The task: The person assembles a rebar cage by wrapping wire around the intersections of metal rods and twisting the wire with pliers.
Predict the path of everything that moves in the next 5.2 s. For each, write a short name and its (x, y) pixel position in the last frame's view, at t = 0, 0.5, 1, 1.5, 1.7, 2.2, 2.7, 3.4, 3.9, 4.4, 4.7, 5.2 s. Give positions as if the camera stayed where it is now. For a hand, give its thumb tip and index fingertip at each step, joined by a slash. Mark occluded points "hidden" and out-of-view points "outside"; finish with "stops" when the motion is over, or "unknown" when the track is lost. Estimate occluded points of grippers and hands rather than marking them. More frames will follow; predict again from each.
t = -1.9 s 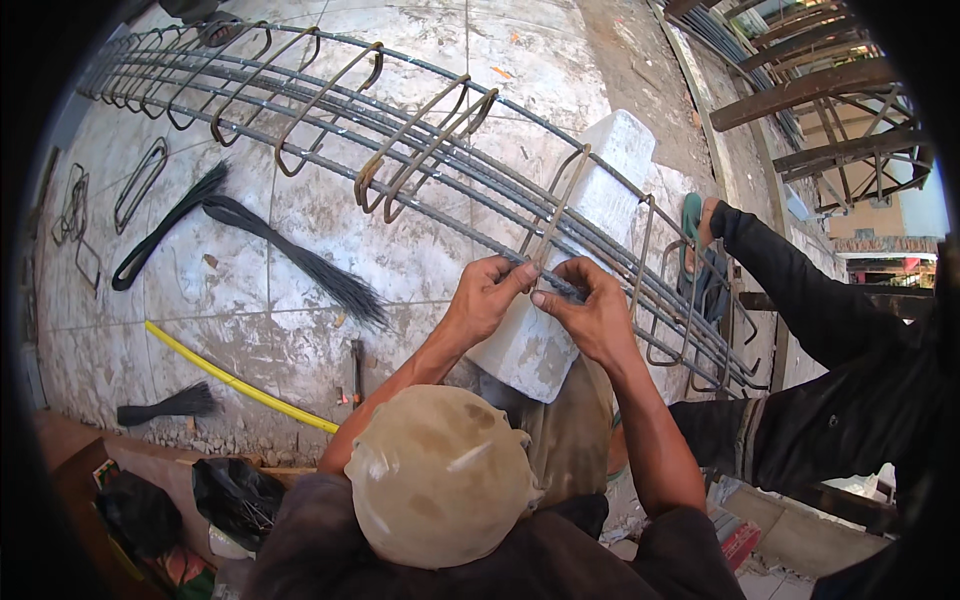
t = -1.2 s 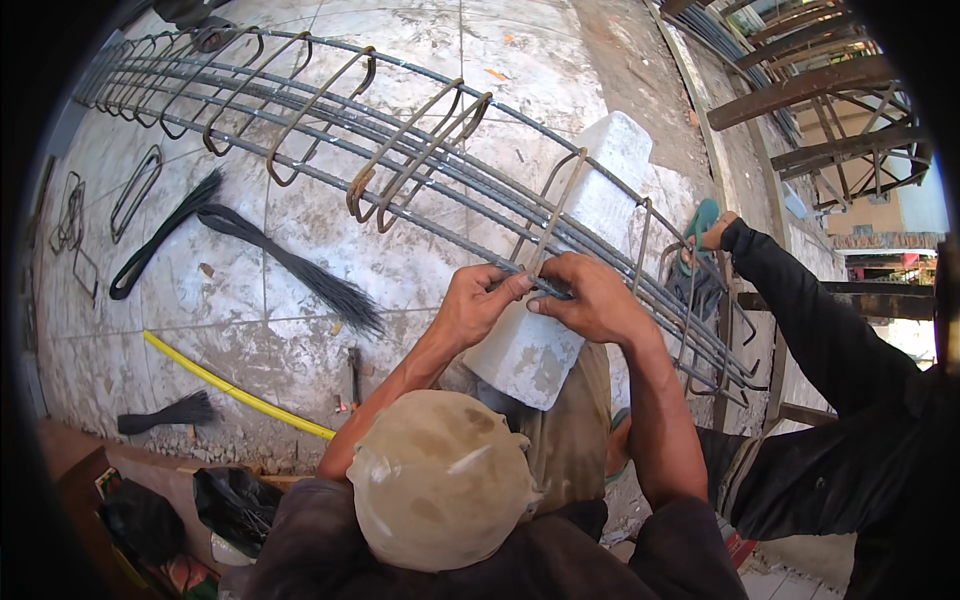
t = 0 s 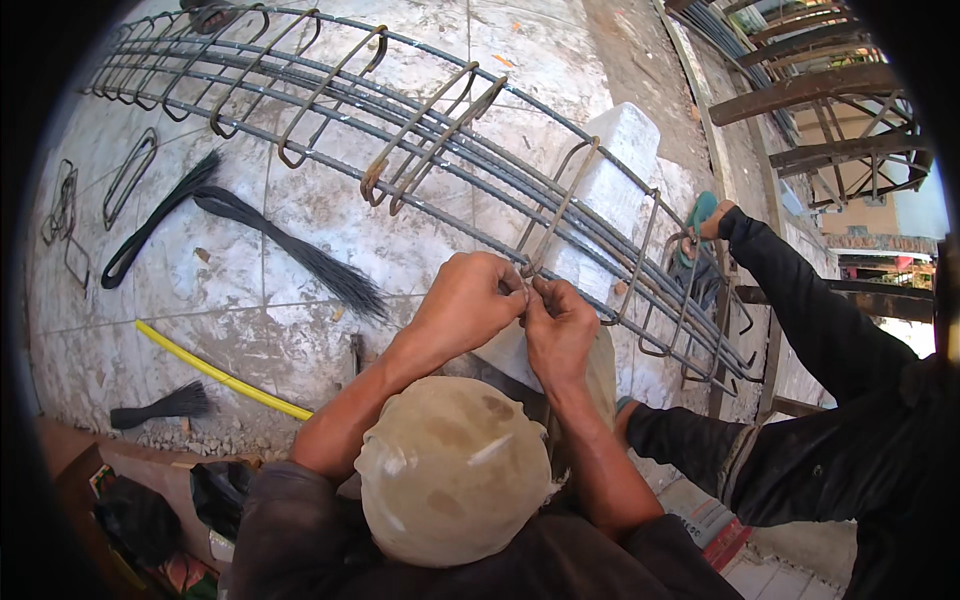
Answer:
metal pliers with orange-marked handles: (357, 355) (357, 355) (357, 355) (357, 355) (357, 355) (361, 363) (347, 338) (569, 422) (591, 349) (583, 383) (589, 388) (567, 348)
short twisted tie wire: (528, 280) (526, 276) (537, 275) (546, 269) (534, 250) (537, 262) (530, 268) stops
left hand: (526, 294)/(512, 290) (516, 289)/(508, 302) (528, 273)/(541, 293) (546, 281)/(537, 288) (538, 290)/(533, 287) (539, 283)/(525, 285) (529, 278)/(528, 291) (536, 290)/(522, 289) (539, 294)/(529, 289) (555, 347)/(581, 313) (564, 355)/(585, 344) (581, 375)/(591, 366)
right hand: (530, 291)/(534, 288) (542, 278)/(530, 286) (552, 286)/(529, 299) (477, 419)/(474, 394) (403, 401)/(396, 363) (340, 384)/(357, 361) (339, 339)/(339, 343) (575, 442)/(561, 437) (588, 370)/(579, 332) (570, 354)/(563, 360) (590, 357)/(574, 370) (562, 419)/(568, 410)

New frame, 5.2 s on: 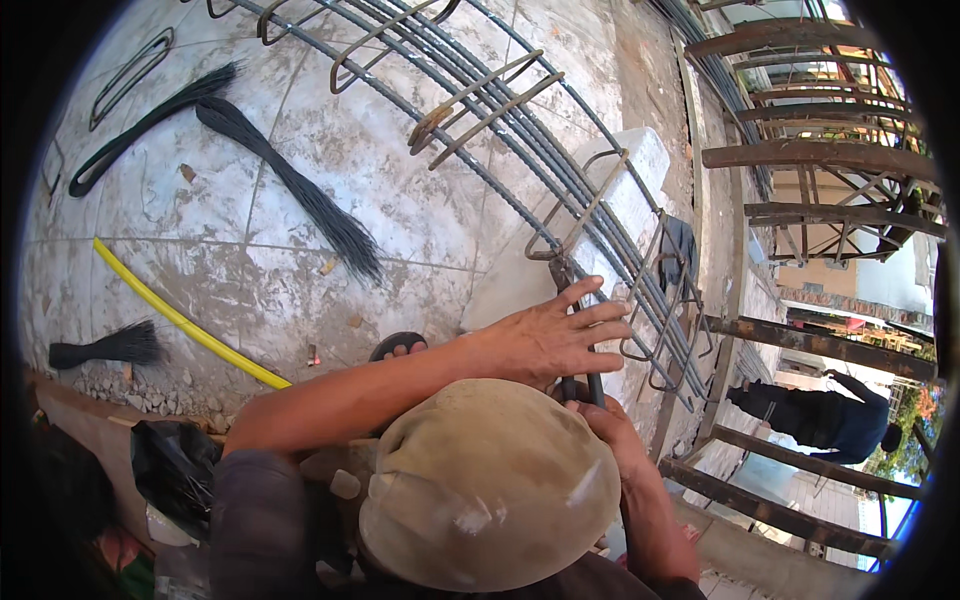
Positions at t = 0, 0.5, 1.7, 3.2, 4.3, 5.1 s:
metal pliers with orange-marked handles: (579, 333) (587, 314) (605, 315) (594, 312) (387, 309) (318, 320)
left hand: (587, 362)/(601, 352) (603, 361)/(607, 350) (626, 349)/(632, 339) (615, 359)/(633, 353) (443, 169)/(430, 138) (535, 200)/(528, 186)
right hand: (567, 403)/(566, 396) (599, 399)/(627, 369) (634, 380)/(651, 363) (604, 383)/(601, 397) (434, 358)/(425, 319) (367, 365)/(362, 337)

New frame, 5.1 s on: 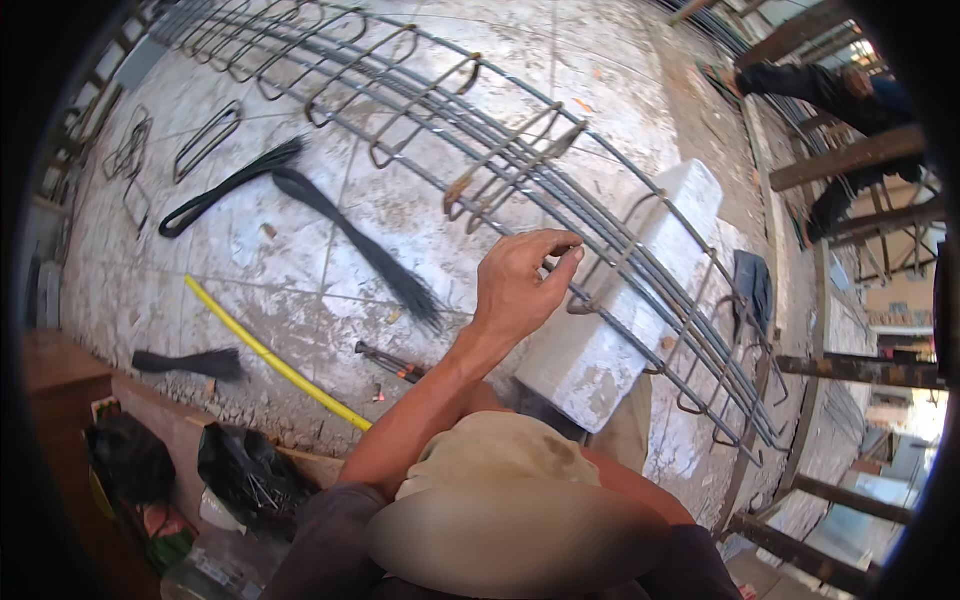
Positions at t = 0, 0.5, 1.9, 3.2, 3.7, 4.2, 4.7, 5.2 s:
metal pliers with orange-marked handles: (393, 363) (423, 390) (399, 379) stops
long looped bundle of black wire: (357, 240) (347, 240) (330, 194) (297, 274) (265, 278) stops
thin strands of tie wire: hidden hidden hidden hidden (759, 74) (643, 16) (705, 2) outside
left hand: (565, 256)/(560, 242) (362, 226)/(331, 226) (403, 265)/(383, 235) (306, 337)/(299, 326) outside outside unknown
right hand: (429, 406)/(428, 380) (424, 395)/(422, 361) (320, 66)/(308, 46) unknown

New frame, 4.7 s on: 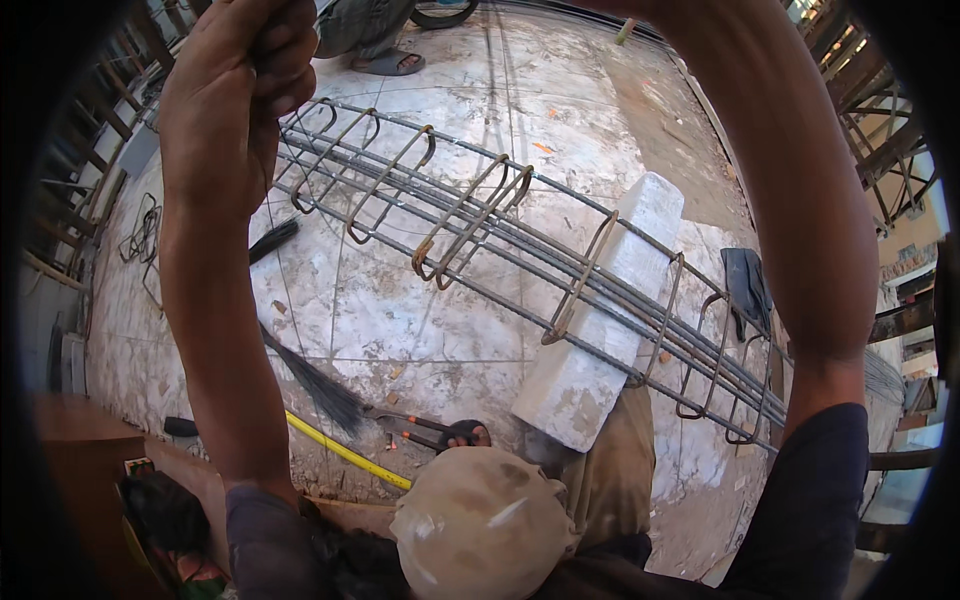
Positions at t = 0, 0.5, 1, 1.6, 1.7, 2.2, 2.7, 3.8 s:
thin strands of tie wire: (498, 52) (431, 88) (420, 171) (495, 175) (500, 177) (507, 177) (544, 178) (518, 273)
left hand: outside (155, 200)/(152, 162) (371, 219)/(381, 202) (463, 192)/(468, 193) (469, 195)/(472, 197) (482, 195)/(484, 196) (518, 198)/(518, 190) (513, 277)/(510, 273)
right hand: outside (534, 102)/(530, 109) (472, 176)/(485, 174) (581, 152)/(579, 114) (575, 153)/(572, 120) (571, 160)/(565, 130) (607, 134)/(585, 135) (611, 222)/(613, 210)

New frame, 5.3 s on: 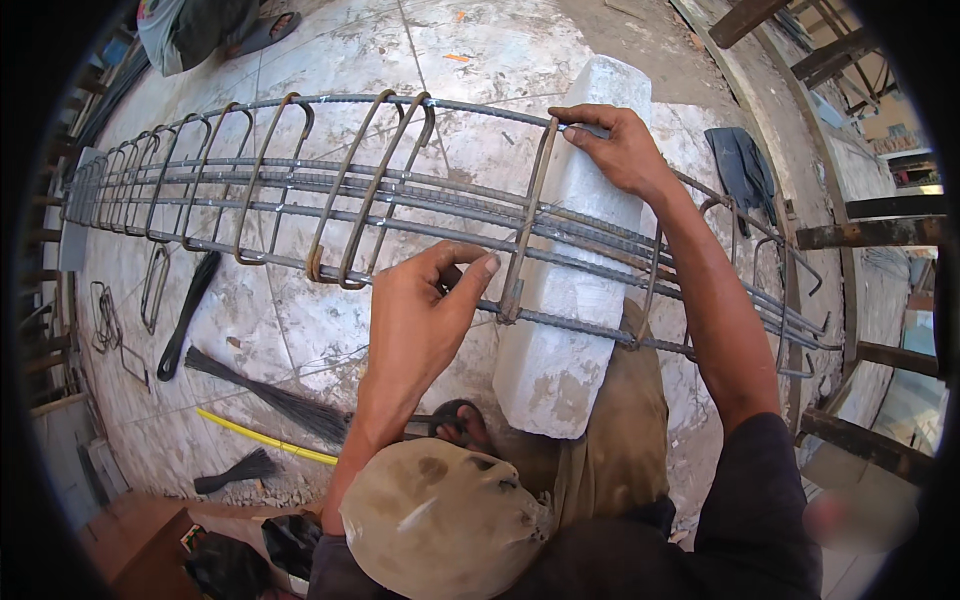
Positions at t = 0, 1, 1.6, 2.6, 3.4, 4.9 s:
thin strands of tie wire: (495, 252) (514, 313) (437, 300) (500, 133) (549, 126) (550, 121)
left hand: (486, 264)/(477, 257) (500, 330)/(495, 314) (452, 346)/(439, 316) (490, 142)/(484, 149) (548, 126)/(536, 141) (552, 127)/(540, 150)
right hand: (566, 133)/(553, 114) (569, 133)/(558, 113) (565, 130)/(556, 112) (553, 130)/(548, 116) (528, 106)/(558, 111) (554, 96)/(559, 100)

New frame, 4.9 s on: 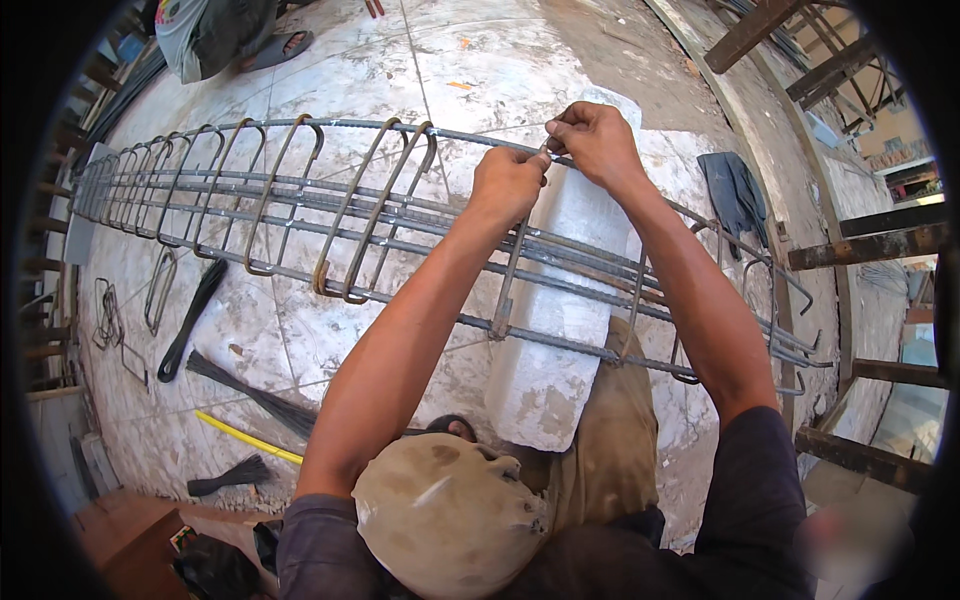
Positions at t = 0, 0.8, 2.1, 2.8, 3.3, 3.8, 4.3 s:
left hand: (547, 158)/(537, 178) (551, 159)/(537, 174) (549, 159)/(539, 177) (551, 162)/(525, 180) (554, 162)/(526, 185) (553, 159)/(528, 180) (530, 164)/(513, 167)
right hand: (551, 127)/(556, 131) (567, 181)/(563, 175) (579, 155)/(578, 151) (555, 191)/(571, 168) (564, 167)/(560, 159) (565, 158)/(563, 156) (563, 145)/(569, 145)

